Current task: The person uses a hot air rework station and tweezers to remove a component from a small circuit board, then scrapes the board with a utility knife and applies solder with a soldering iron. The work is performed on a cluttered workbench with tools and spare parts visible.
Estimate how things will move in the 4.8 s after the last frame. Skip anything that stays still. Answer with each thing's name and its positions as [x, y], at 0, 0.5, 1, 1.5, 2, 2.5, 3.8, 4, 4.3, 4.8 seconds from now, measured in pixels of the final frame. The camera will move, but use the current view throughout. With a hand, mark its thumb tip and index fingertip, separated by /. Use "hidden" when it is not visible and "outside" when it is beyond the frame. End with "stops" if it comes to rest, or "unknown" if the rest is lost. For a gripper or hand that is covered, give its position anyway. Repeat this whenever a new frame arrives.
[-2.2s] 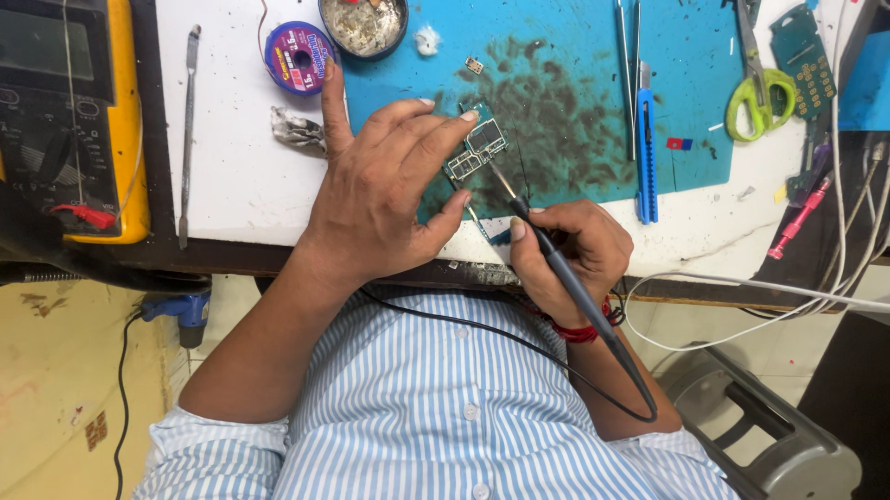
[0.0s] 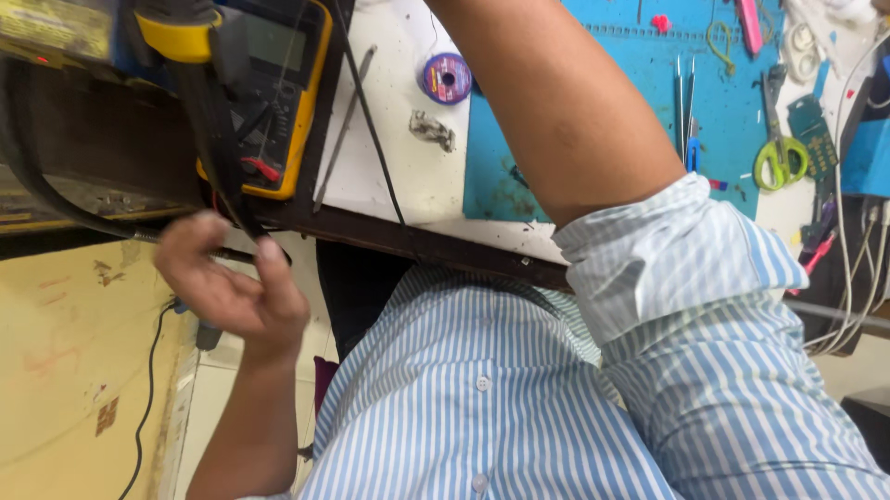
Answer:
small green circuit board with metal shield frames: hidden hidden [558, 145] [558, 145] [558, 145] [558, 145] [550, 138] [540, 131] [532, 127] [532, 127]
black and yellow hot air gun: [195, 86] [178, 97] [154, 85] [515, 150] [543, 144] [463, 52] [496, 43] [487, 38] stops
metal tweezers: [684, 111] [684, 111] [684, 111] [684, 111] [684, 111] [684, 111] [595, 159] [577, 153] [647, 157] [637, 156]
left hand: [271, 242]/[221, 223] [232, 190]/[198, 170] [201, 183]/[170, 165] [416, 239]/[385, 205] [443, 224]/[398, 124] [421, 14]/[439, 39] outside/[493, 30] outside/[491, 21] outside/[491, 27] outside/[495, 38]

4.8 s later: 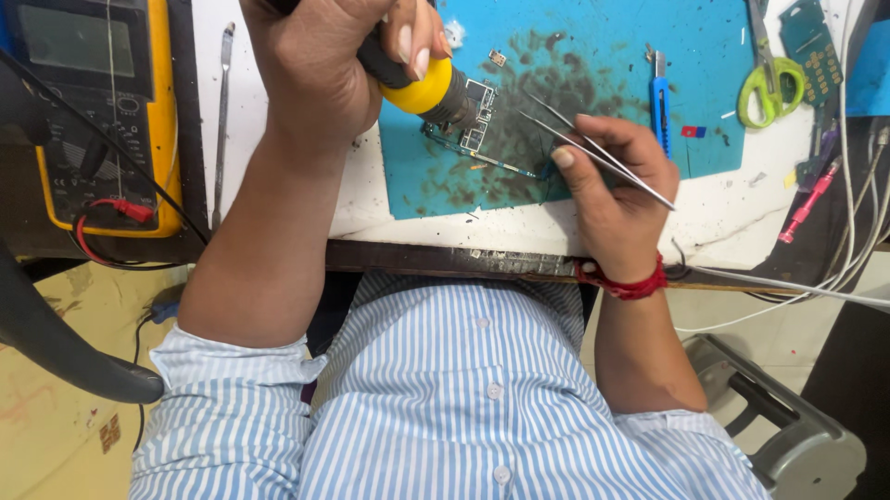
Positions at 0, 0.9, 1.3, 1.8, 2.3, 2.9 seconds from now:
metal tweezers: [598, 153] [563, 157] stops
right hand: [561, 144]/[584, 113] [517, 149]/[531, 129] [513, 146]/[526, 125] [516, 151]/[529, 130] [512, 147]/[525, 126] [510, 141]/[523, 121]

